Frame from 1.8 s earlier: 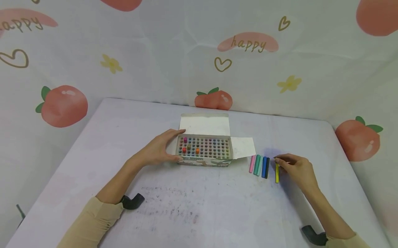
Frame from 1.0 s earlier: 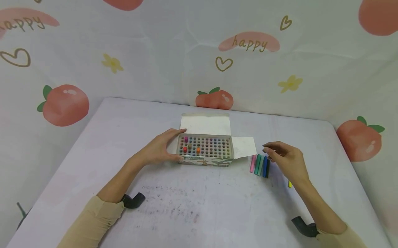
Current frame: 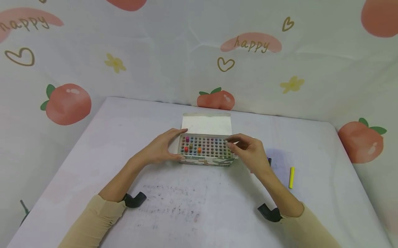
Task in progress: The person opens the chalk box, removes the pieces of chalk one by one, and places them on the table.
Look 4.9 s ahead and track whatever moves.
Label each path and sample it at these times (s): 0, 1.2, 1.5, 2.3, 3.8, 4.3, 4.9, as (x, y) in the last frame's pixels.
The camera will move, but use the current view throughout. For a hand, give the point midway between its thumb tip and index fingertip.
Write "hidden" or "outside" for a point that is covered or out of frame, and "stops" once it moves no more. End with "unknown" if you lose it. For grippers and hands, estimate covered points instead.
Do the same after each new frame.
orange chalk stick: (200, 150) (200, 150) (200, 150) (199, 149) (211, 143) (223, 145) (248, 152)
right hand: (226, 143) (199, 150) (197, 151) (196, 151) (210, 136) (224, 138) (251, 144)

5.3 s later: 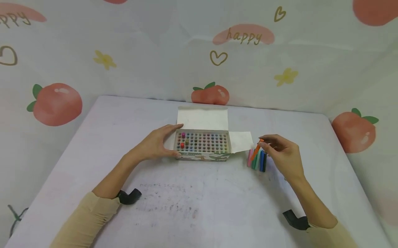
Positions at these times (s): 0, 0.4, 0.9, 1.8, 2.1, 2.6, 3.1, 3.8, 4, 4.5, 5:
orange chalk stick: (256, 150) (266, 156) (271, 159) (267, 161) stops
right hand: (260, 142) (269, 147) (276, 151) (276, 155) (277, 154) (267, 152) (250, 148) (222, 143) (214, 142) (198, 140) (190, 141)

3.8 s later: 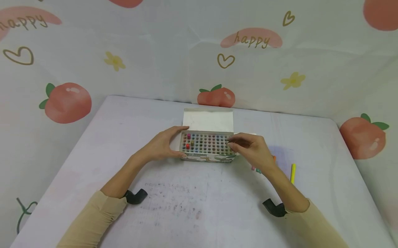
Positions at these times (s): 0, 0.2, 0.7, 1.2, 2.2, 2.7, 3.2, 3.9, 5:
olive-brown chalk stick: (192, 145) (192, 145) (192, 145) (192, 145) (193, 144) (194, 142) (194, 140) (201, 137) (238, 143)
right hand: (227, 144) (220, 143) (204, 141) (196, 142) (191, 144) (191, 141) (191, 138) (202, 131) (238, 134)

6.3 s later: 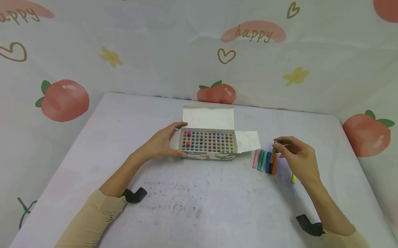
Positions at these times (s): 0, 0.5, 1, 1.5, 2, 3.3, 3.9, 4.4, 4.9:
olive-brown chalk stick: (273, 153) (282, 158) (285, 164) (282, 168) (290, 172) stops
right hand: (275, 144) (284, 149) (288, 154) (287, 157) (286, 157) (252, 146) (225, 143) (205, 142) (192, 142)

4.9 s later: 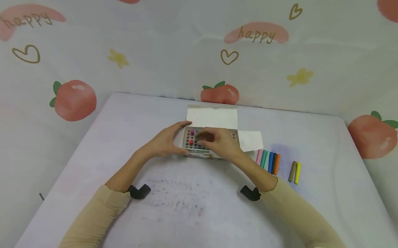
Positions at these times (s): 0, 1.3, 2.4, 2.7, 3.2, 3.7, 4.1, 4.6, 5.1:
red chalk stick: (191, 143) (190, 140) (199, 136) (207, 137) (220, 136) (232, 139) (243, 141) (257, 145) (268, 150)
right hand: (195, 141) (187, 142) (198, 131) (207, 130) (221, 131) (235, 133) (248, 135) (263, 137) (274, 142)

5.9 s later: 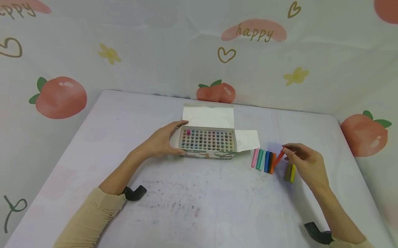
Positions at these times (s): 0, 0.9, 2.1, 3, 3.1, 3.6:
red chalk stick: (279, 158) (280, 163) (278, 166) stops
right hand: (284, 150) (285, 155) (277, 149) (249, 140) (246, 140) (231, 142)

